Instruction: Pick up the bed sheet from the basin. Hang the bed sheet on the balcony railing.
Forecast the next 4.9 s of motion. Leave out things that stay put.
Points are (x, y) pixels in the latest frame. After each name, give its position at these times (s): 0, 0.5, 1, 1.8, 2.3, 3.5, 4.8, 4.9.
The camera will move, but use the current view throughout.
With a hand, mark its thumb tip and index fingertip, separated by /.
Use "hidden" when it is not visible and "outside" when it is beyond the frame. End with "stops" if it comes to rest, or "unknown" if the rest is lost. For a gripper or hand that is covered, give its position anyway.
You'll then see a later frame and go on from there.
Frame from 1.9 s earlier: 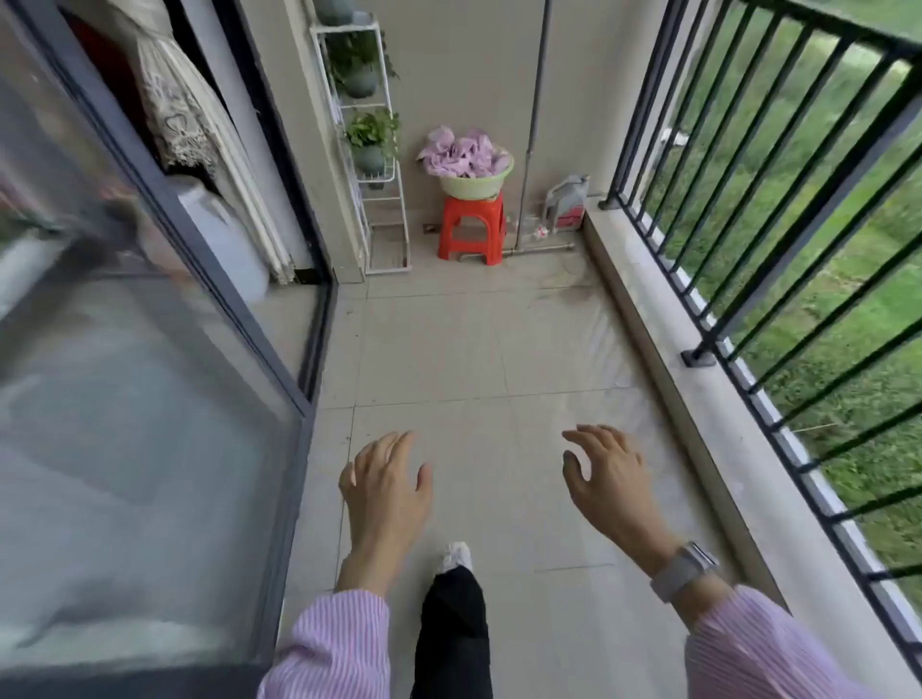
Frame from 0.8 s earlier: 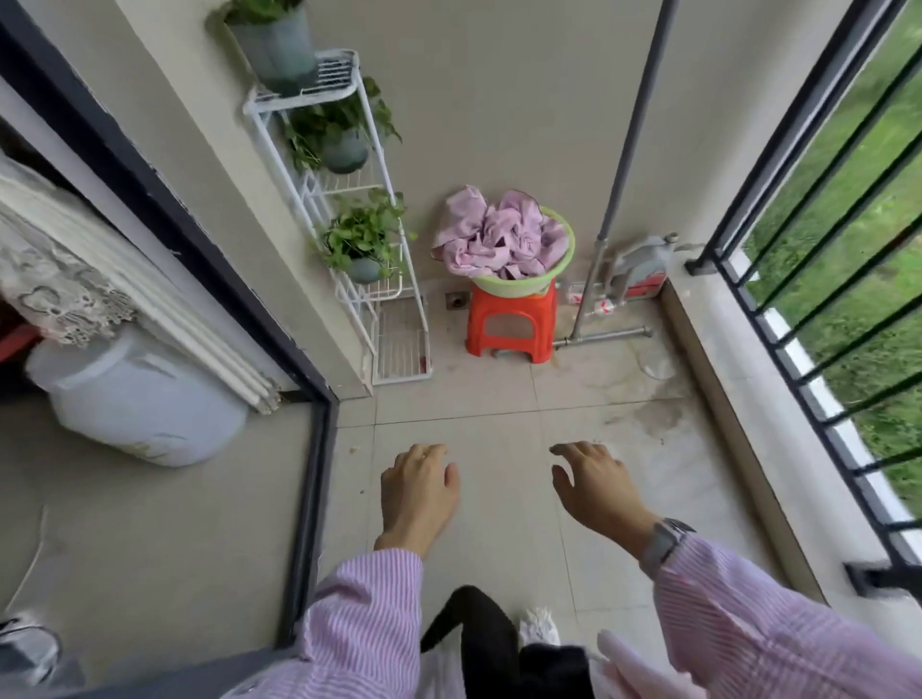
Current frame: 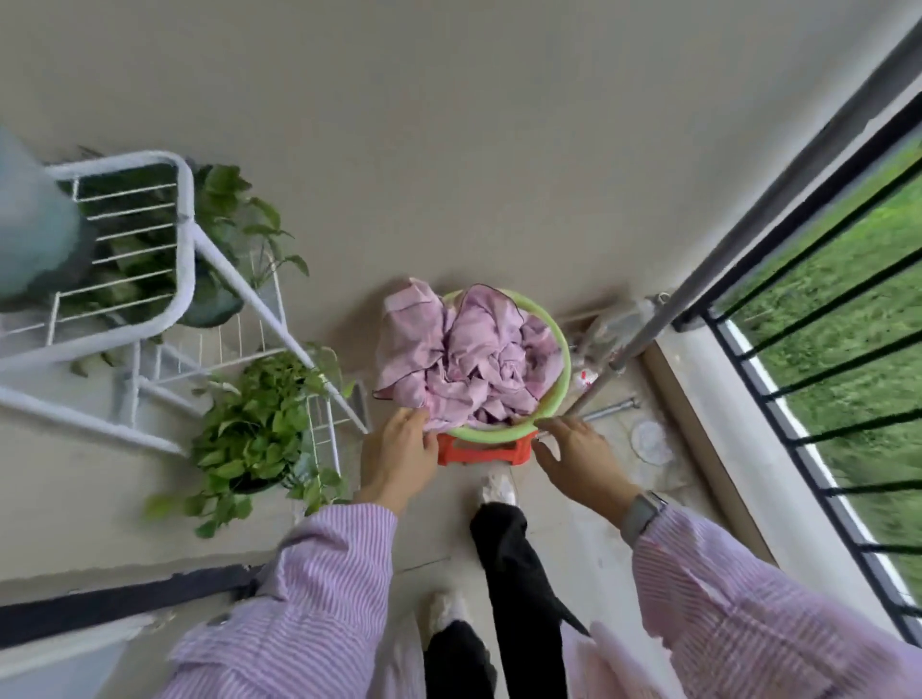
pink patterned bed sheet: (467, 357) (467, 357) (468, 342) (468, 345) (467, 350) (490, 54) outside outside
left hand: (429, 426)/(426, 412) (434, 330)/(428, 320) (475, 318)/(460, 275) (461, 346)/(457, 355) (467, 363)/(459, 339) outside outside outside
right hand: (535, 441)/(535, 421) (498, 306)/(505, 285) (499, 310)/(503, 317) (489, 358)/(484, 339) (503, 353)/(499, 341) outside outside outside

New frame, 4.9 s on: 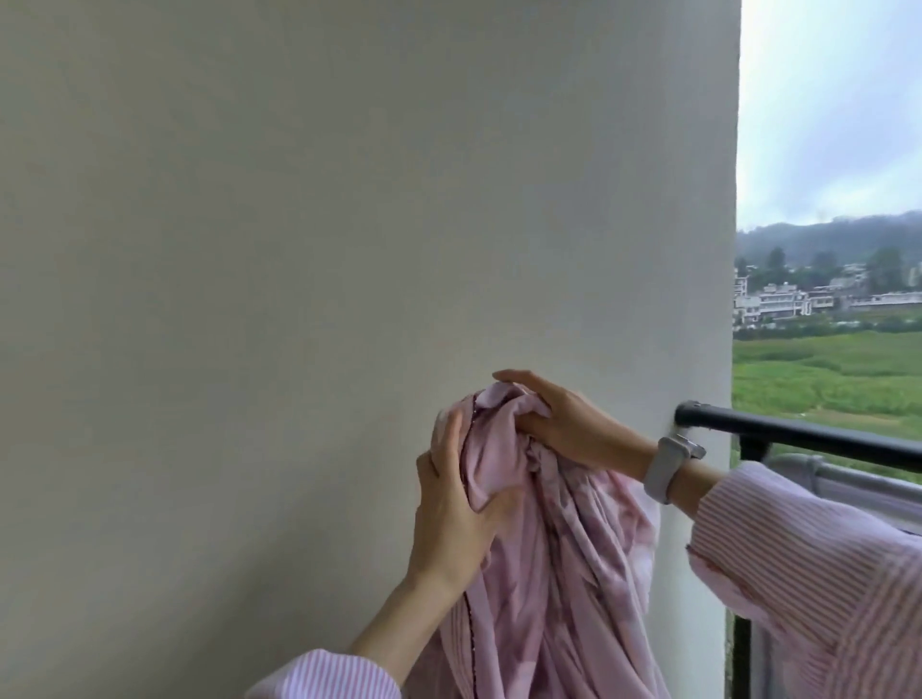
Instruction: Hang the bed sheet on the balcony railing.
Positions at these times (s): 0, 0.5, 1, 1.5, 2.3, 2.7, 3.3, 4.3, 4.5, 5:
pink patterned bed sheet: (536, 555) (522, 532) (673, 310) outside hidden hidden hidden hidden hidden hidden
left hand: (519, 482)/(458, 404) (471, 408)/(466, 383) (655, 156)/(645, 116) outside unknown
right hand: (512, 413)/(493, 376) (546, 386)/(529, 347) (728, 157)/(714, 122) outside unknown

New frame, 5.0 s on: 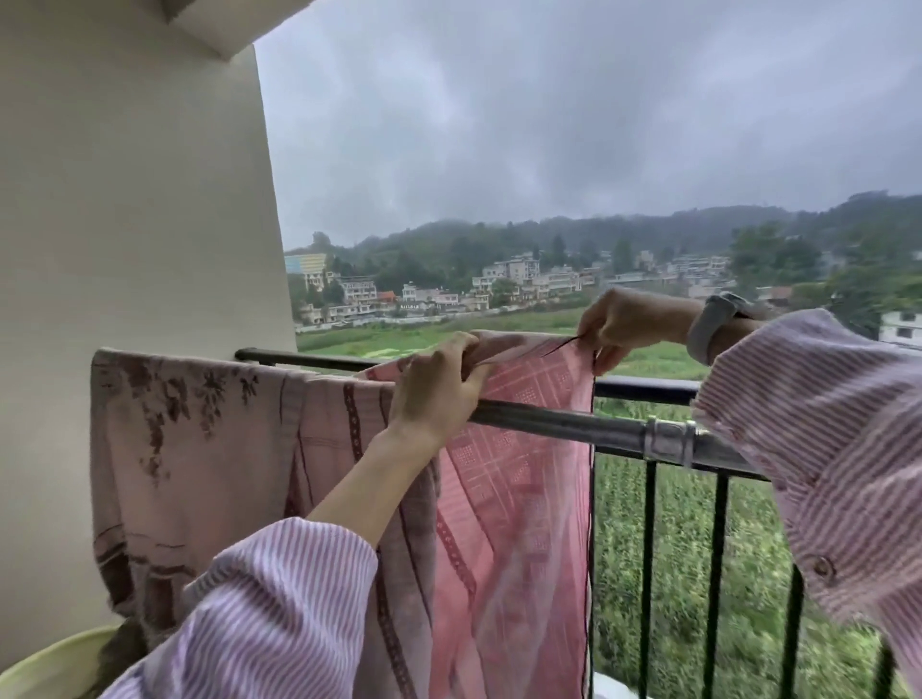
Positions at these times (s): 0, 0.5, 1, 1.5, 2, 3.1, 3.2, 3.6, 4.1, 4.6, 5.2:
pink patterned bed sheet: (382, 526) (398, 603) (663, 602) outside outside hidden hidden hidden hidden hidden hidden
left hand: (495, 356)/(480, 339) (491, 365)/(493, 386) outside outside unknown
right hand: (597, 347)/(577, 354) (633, 356)/(611, 351) outside outside outside unknown

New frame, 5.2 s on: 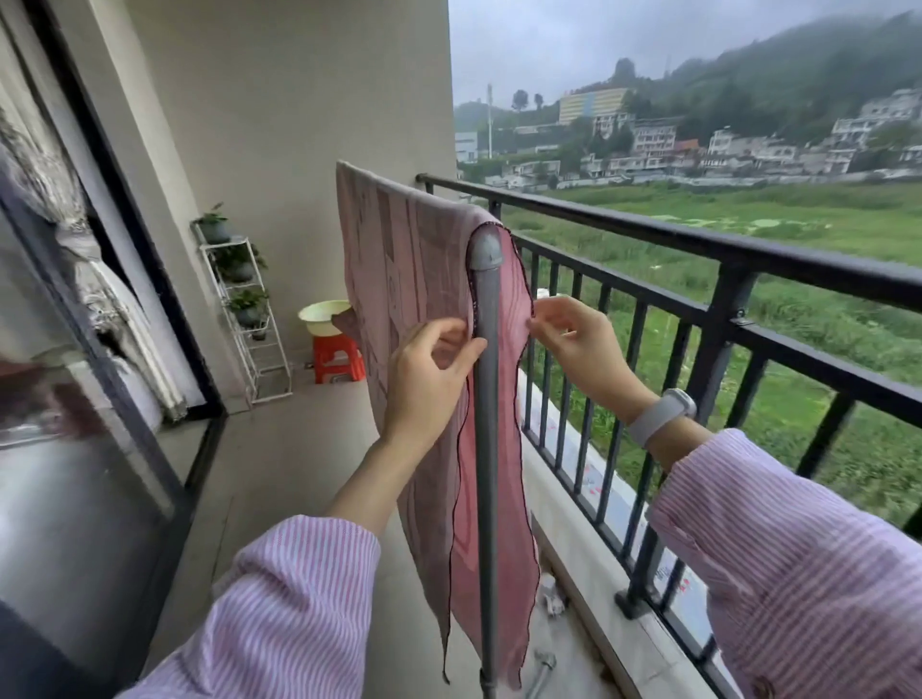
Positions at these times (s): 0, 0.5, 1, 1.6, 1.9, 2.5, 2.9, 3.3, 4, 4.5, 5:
pink patterned bed sheet: (425, 389) (420, 379) (420, 375) (428, 365) (426, 365) (430, 367) (440, 363) (449, 347) stops
left hand: (478, 337)/(465, 324) (477, 340)/(467, 334) (414, 343)/(427, 348) (435, 430)/(444, 444) (459, 429)/(455, 425) (486, 453)/(489, 463) (502, 444)/(505, 445) (414, 492)/(413, 463) (216, 394)/(217, 374) (231, 271)/(230, 261) (234, 227)/(234, 219)
right hand: (527, 320)/(527, 312) (519, 361)/(515, 367) (537, 350)/(532, 356) (523, 361)/(527, 362) (522, 414)/(524, 409) (513, 418)/(508, 423) (550, 428)/(548, 436) (461, 508)/(453, 493) (272, 384)/(285, 376) (280, 277)/(282, 269) (272, 227)/(278, 223)

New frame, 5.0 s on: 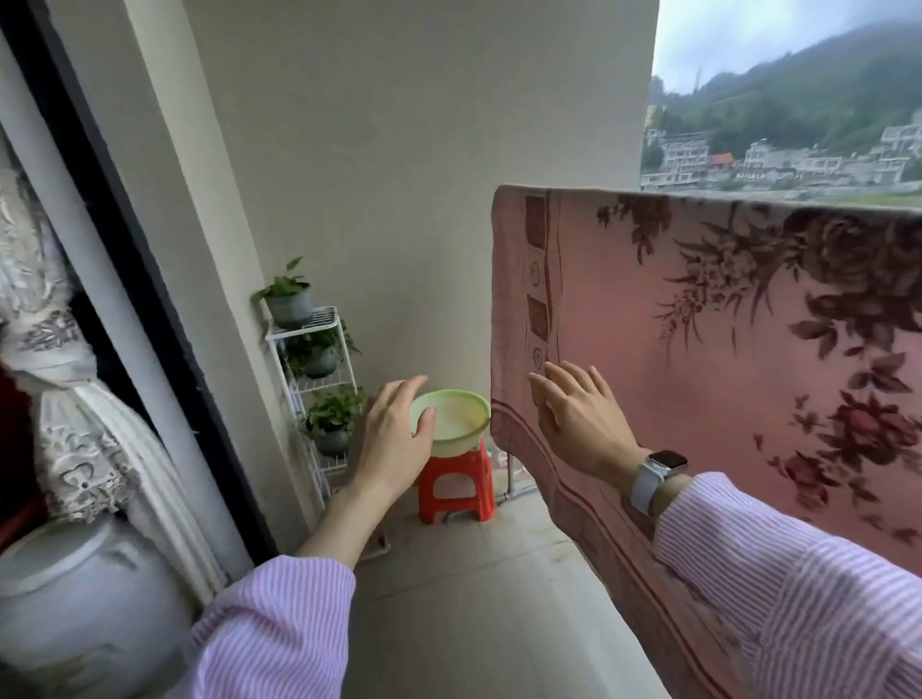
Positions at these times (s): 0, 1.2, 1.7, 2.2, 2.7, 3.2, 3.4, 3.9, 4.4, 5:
pink patterned bed sheet: (720, 404) (508, 239) (496, 234) (492, 243) (497, 244) (498, 242) (513, 255) (510, 249) (542, 261) (542, 265)
left hand: (428, 404)/(422, 373) (480, 192)/(485, 191) (482, 181)/(486, 183) (484, 201)/(488, 204) (482, 185)/(484, 187) (503, 196)/(512, 185) (525, 203)/(534, 191) (522, 194)/(521, 195) (564, 205)/(572, 191) (562, 195)/(565, 196)
right hand: (542, 401)/(534, 373) (501, 195)/(498, 185) (506, 179)/(506, 183) (500, 195)/(503, 189) (513, 183)/(510, 185) (525, 199)/(528, 185) (551, 199)/(553, 187) (535, 194)/(536, 196) (584, 200)/(593, 193) (594, 191)/(598, 195)

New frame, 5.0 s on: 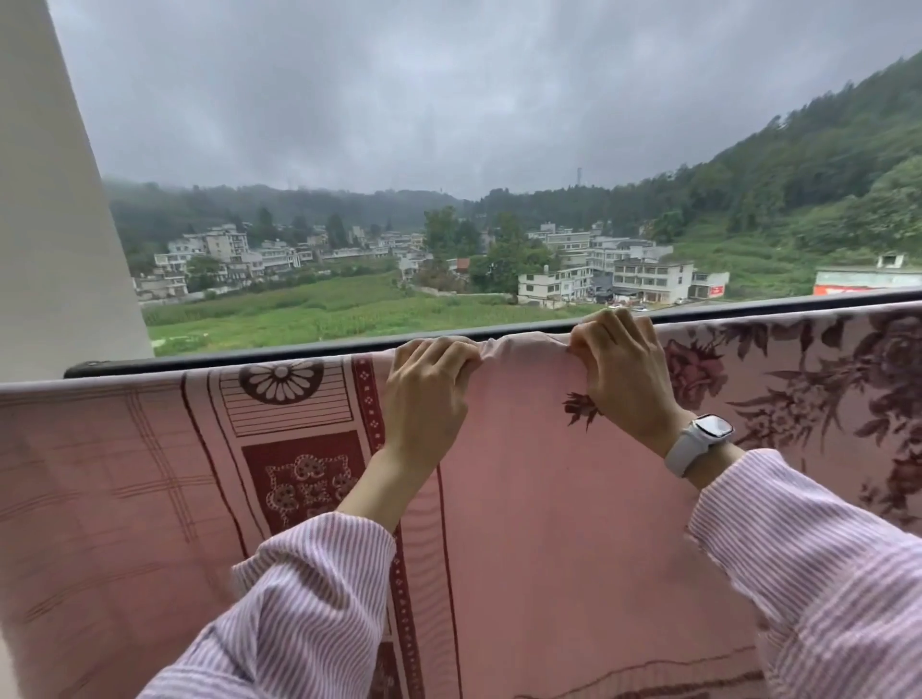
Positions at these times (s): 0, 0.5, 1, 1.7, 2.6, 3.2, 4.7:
pink patterned bed sheet: (547, 519) (417, 523) (177, 548) (112, 552) (85, 561) (172, 537) (644, 468)
left hand: (474, 358)/(476, 360) (223, 378)/(237, 349) outside outside outside outside (615, 336)/(591, 345)
right hand: (580, 336)/(578, 342) (400, 381)/(382, 353) (23, 384)/(65, 373) (39, 384)/(46, 366) outside (173, 381)/(203, 365) (678, 328)/(661, 322)

